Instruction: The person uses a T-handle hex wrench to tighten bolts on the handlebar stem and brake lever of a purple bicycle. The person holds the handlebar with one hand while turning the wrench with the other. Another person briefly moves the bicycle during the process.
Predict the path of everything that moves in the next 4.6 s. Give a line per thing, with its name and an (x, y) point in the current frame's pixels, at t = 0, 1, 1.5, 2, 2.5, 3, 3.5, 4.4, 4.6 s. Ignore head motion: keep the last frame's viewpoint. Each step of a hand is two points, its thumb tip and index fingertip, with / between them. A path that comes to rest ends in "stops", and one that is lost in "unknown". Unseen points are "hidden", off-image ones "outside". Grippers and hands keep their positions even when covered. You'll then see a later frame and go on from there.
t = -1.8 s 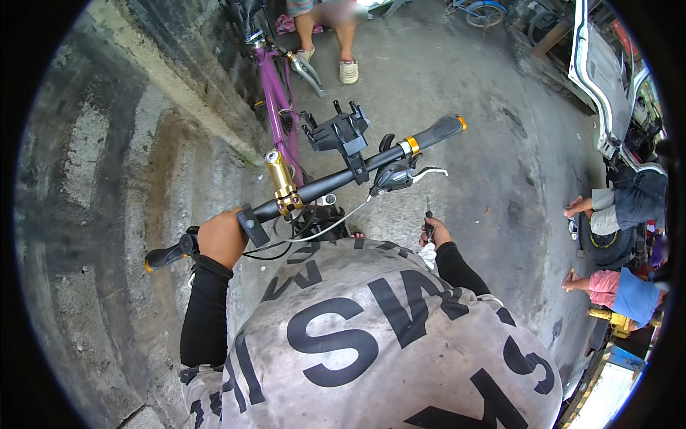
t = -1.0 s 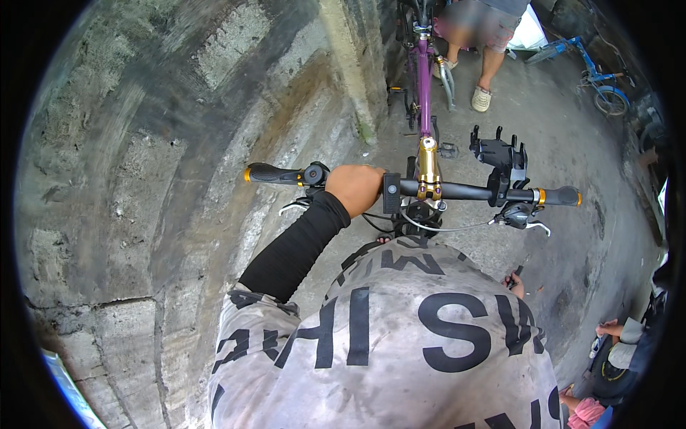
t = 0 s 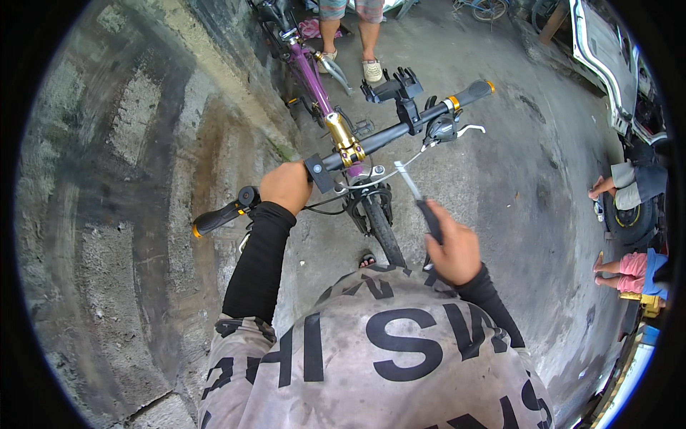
black-grip T-handle hex wrench: (424, 210) (385, 200) (395, 202) (395, 200) (397, 200) (399, 205) (447, 254) (503, 270) (495, 271)
right hand: (431, 240)/(432, 202) (402, 229)/(393, 193) (435, 200)/(404, 196) (426, 210)/(415, 201) (405, 227)/(417, 210) (431, 226)/(414, 213) (461, 272)/(458, 256) (522, 257)/(510, 249) (514, 256)/(497, 244)

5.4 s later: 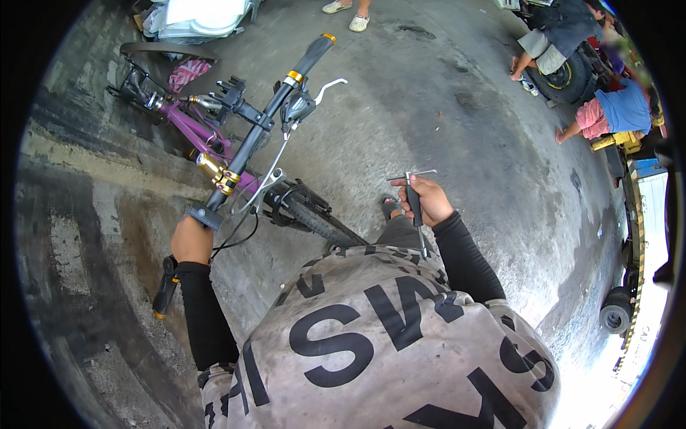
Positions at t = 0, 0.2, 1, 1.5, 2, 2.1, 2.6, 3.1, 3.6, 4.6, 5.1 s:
black-grip T-handle hex wrench: (414, 204) (399, 208) (392, 194) (386, 185) (353, 173) (317, 191) (284, 208) (277, 202) (279, 199) stops
right hand: (411, 175)/(393, 183) (389, 188)/(381, 197) (387, 191)/(394, 192) (391, 161)/(392, 167) (344, 208)/(334, 177) (323, 221)/(314, 195) (289, 227)/(283, 212) (285, 217)/(281, 200) (284, 207)/(290, 199) (279, 204)/(279, 202) (285, 197)/(279, 197)

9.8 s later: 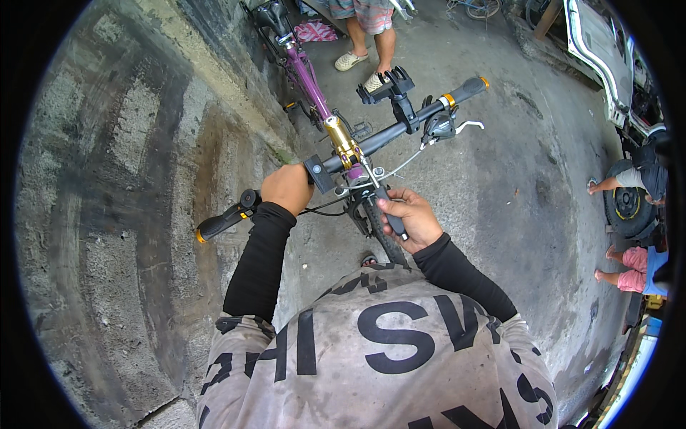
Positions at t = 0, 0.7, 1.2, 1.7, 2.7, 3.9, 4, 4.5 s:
black-grip T-handle hex wrench: (387, 202) (388, 201) (382, 224) (392, 226) (373, 219) stops
right hand: (389, 191)/(383, 197) (395, 189)/(383, 193) (385, 227)/(380, 222) (390, 232)/(388, 223) (370, 206)/(369, 214) stops

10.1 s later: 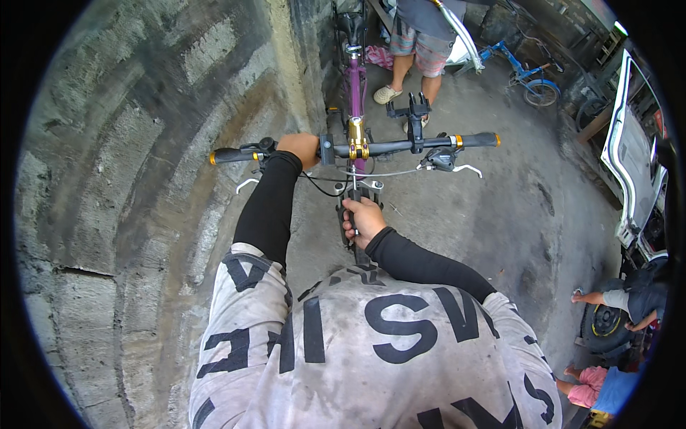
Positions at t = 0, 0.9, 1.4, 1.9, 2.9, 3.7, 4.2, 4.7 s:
right hand: (344, 201)/(348, 205) (351, 199)/(343, 199) (358, 189)/(346, 200) (360, 191)/(346, 199) (351, 193)/(344, 200) stops

